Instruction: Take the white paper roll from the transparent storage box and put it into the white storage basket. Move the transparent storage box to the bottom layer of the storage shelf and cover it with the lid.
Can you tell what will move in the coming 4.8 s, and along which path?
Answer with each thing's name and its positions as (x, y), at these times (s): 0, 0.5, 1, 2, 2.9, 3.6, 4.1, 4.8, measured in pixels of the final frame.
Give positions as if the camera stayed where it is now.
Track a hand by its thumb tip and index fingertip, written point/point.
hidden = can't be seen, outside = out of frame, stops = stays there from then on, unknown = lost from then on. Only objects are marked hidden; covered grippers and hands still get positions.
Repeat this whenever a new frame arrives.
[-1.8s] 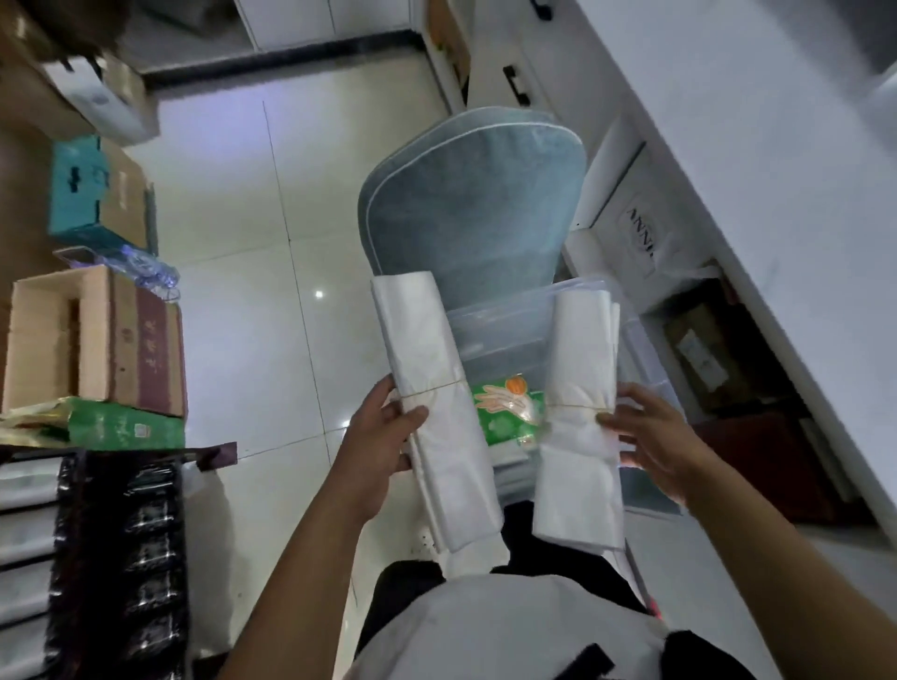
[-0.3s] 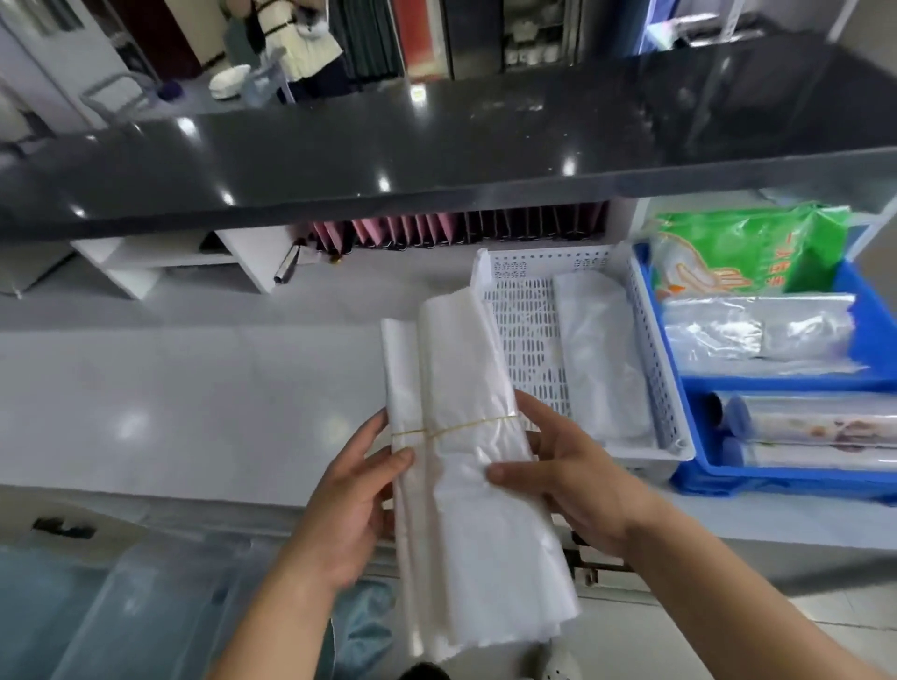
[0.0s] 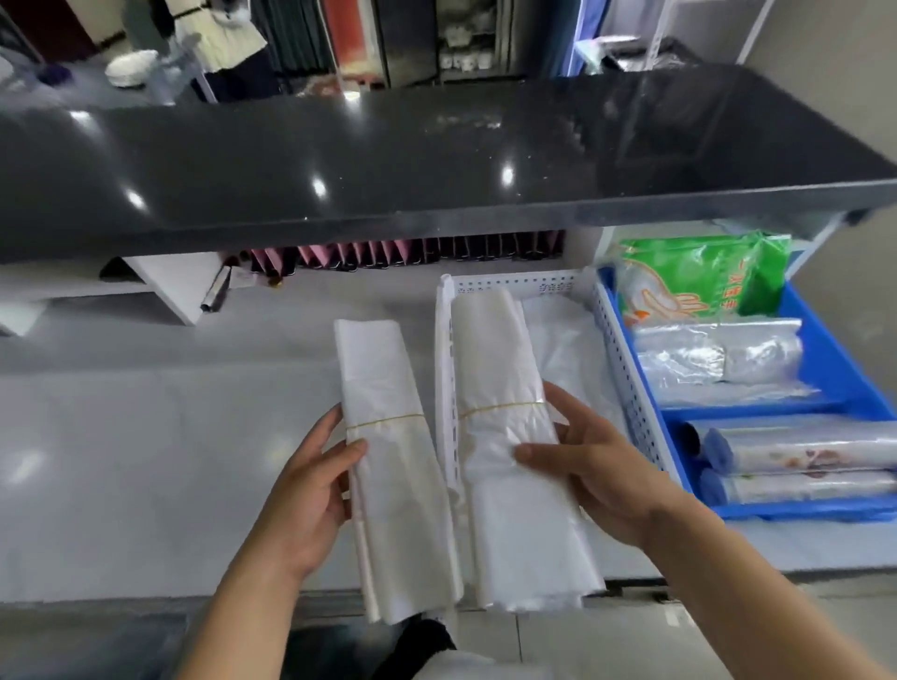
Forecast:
white paper roll with rubber band: (516, 449) (478, 387) (477, 399) (469, 384) hidden hidden hidden hidden
white paper roll with rubber band: (395, 463) (363, 413) (389, 394) (540, 387) (480, 386) stops
left hand: (367, 445)/(365, 402) (342, 395)/(349, 365) (368, 379)/(383, 351) (441, 388)/(451, 355) (440, 388)/(446, 366) outside/(206, 631) outside outside
right hand: (516, 461)/(508, 392) (492, 418)/(502, 370) (491, 429)/(510, 389) (551, 388)/(562, 347) (465, 415)/(472, 353) (265, 630)/(259, 576) outside outside

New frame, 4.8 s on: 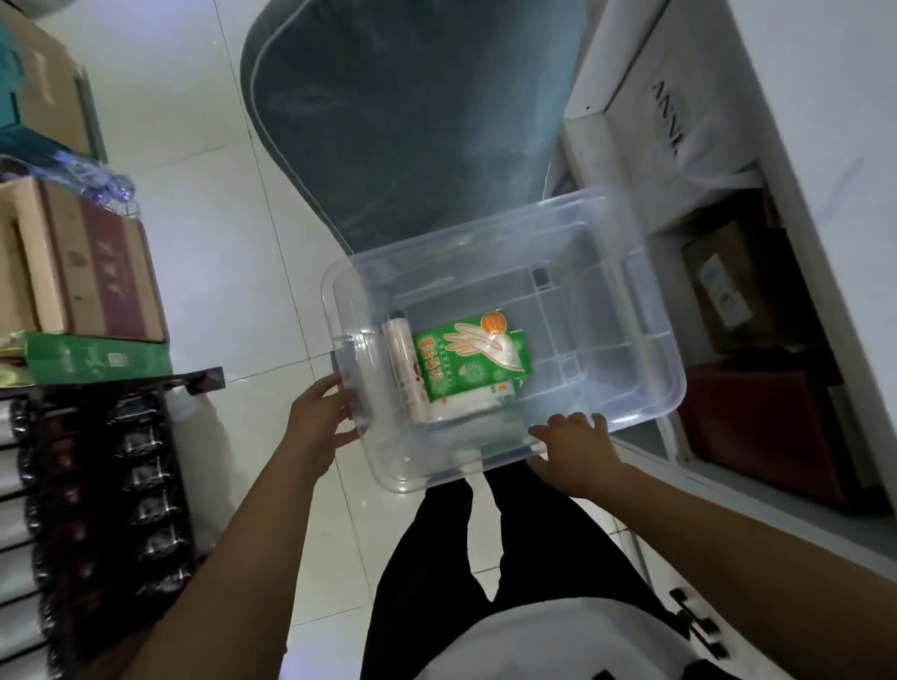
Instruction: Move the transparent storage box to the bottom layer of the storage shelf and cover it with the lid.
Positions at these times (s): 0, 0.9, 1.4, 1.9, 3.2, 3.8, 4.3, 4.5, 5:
transparent storage box: (502, 344) (433, 411) (465, 549) outside outside outside outside outside outside
left hand: (357, 400)/(348, 377) (241, 460)/(247, 426) (297, 459)/(319, 446) outside unknown
right hand: (529, 455)/(530, 436) (583, 336)/(582, 358) outside outside outside outside outside outside outside

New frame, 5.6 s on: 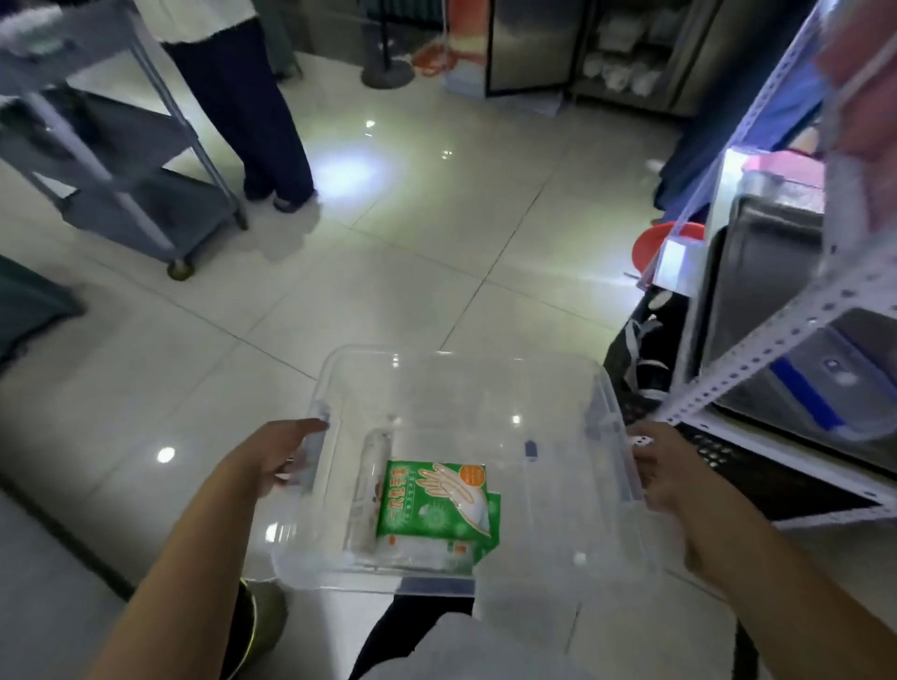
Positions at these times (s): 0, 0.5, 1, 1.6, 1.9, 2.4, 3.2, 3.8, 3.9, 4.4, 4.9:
transparent storage box: (469, 474) (509, 257) (577, 174) (586, 178) (571, 220) (590, 273) (589, 270) (584, 244) stops
transparent box lid: (676, 266) (676, 266) (676, 266) (676, 266) (676, 266) (676, 266) (673, 265) (632, 216) (631, 205) (584, 262) (592, 269)
left hand: (327, 435)/(319, 451) (422, 185)/(415, 198) (527, 100)/(522, 108) (593, 137)/(596, 144) (590, 179)/(595, 191) (605, 233)/(610, 237) (646, 247)/(652, 253) (638, 184)/(648, 177) (643, 166)/(656, 158) (634, 223)/(649, 222) (611, 229)/(627, 236)
right hand: (624, 441)/(628, 450) (629, 232)/(624, 237) (677, 180)/(673, 177) (602, 209)/(586, 204) (574, 248)/(562, 243) (580, 307)/(579, 308) (583, 307)/(580, 310) (613, 274)/(621, 300) (628, 265)/(634, 290) (602, 299)/(597, 308) (597, 306)/(605, 313)

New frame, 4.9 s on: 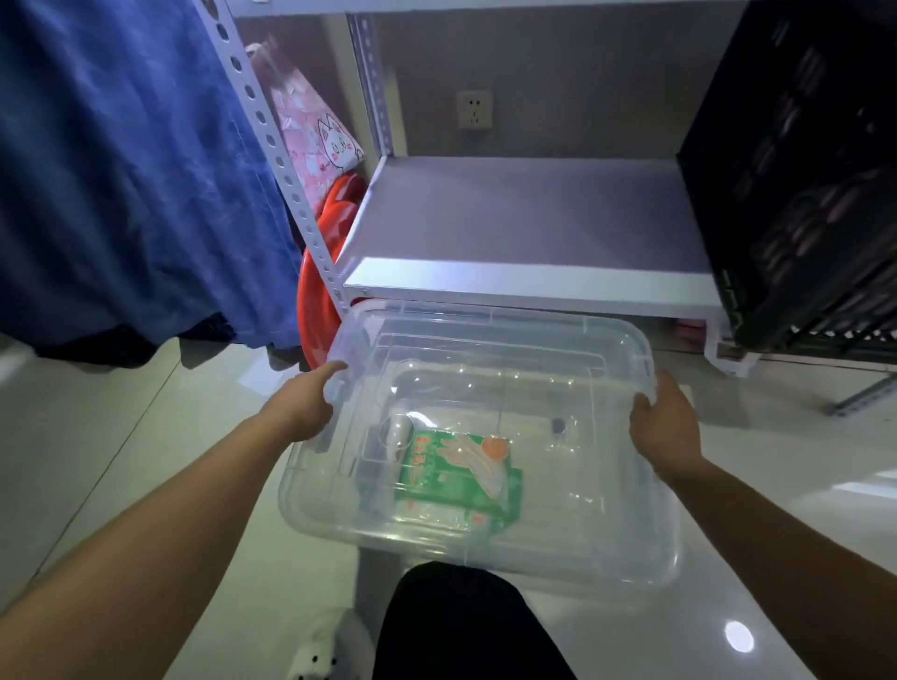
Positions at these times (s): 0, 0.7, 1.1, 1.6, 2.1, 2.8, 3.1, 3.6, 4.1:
transparent box lid: (479, 437) (486, 436) (485, 437) (489, 438) (461, 435) (468, 434) (469, 431) (483, 430) (478, 429)
left hand: (320, 404)/(342, 365) (330, 419)/(307, 405) (331, 422)/(317, 400) (325, 405)/(318, 389) (477, 425)/(459, 388) (486, 426)/(462, 389) (486, 424)/(464, 388) (399, 451)/(388, 387) (318, 507)/(321, 464)
right hand: (642, 398)/(645, 378) (452, 460)/(462, 422) (451, 460)/(463, 420) (450, 460)/(462, 419) (574, 469)/(589, 429) (629, 453)/(651, 444) (632, 442)/(650, 431) (638, 536)/(652, 512) (635, 548)/(638, 502)

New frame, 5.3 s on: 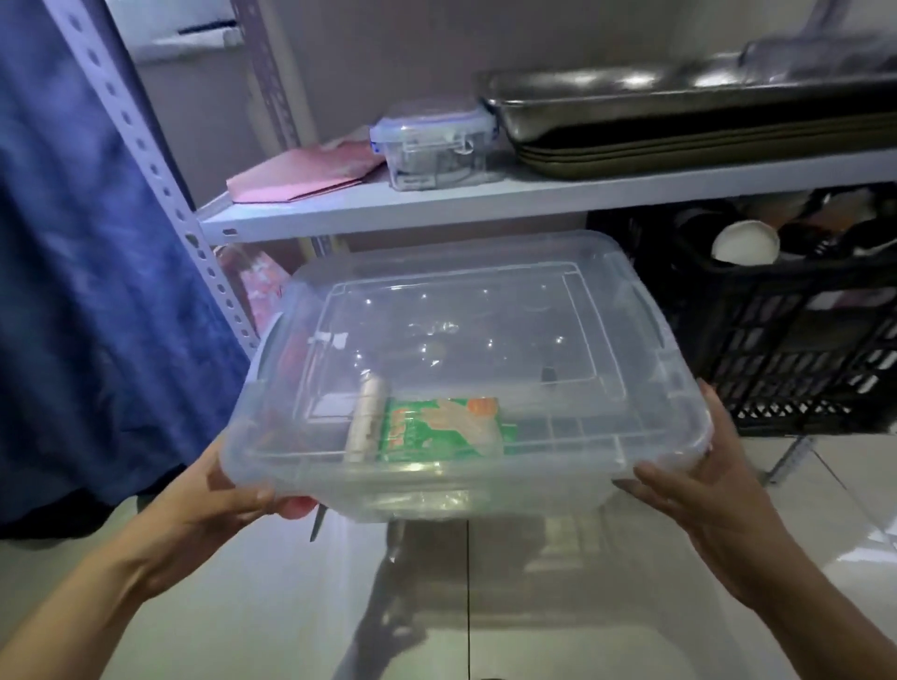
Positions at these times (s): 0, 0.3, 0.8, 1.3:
transparent storage box: (465, 400) (452, 385) (456, 338) (443, 329)
transparent box lid: (462, 344) (453, 292) (453, 267) (450, 261)
left hand: (287, 502)/(292, 426) (292, 402)/(287, 361) (338, 329)/(326, 308) (351, 347)/(331, 286)
right hand: (631, 471)/(669, 377) (625, 374)/(648, 307) (588, 299)/(628, 252) (592, 297)/(591, 258)

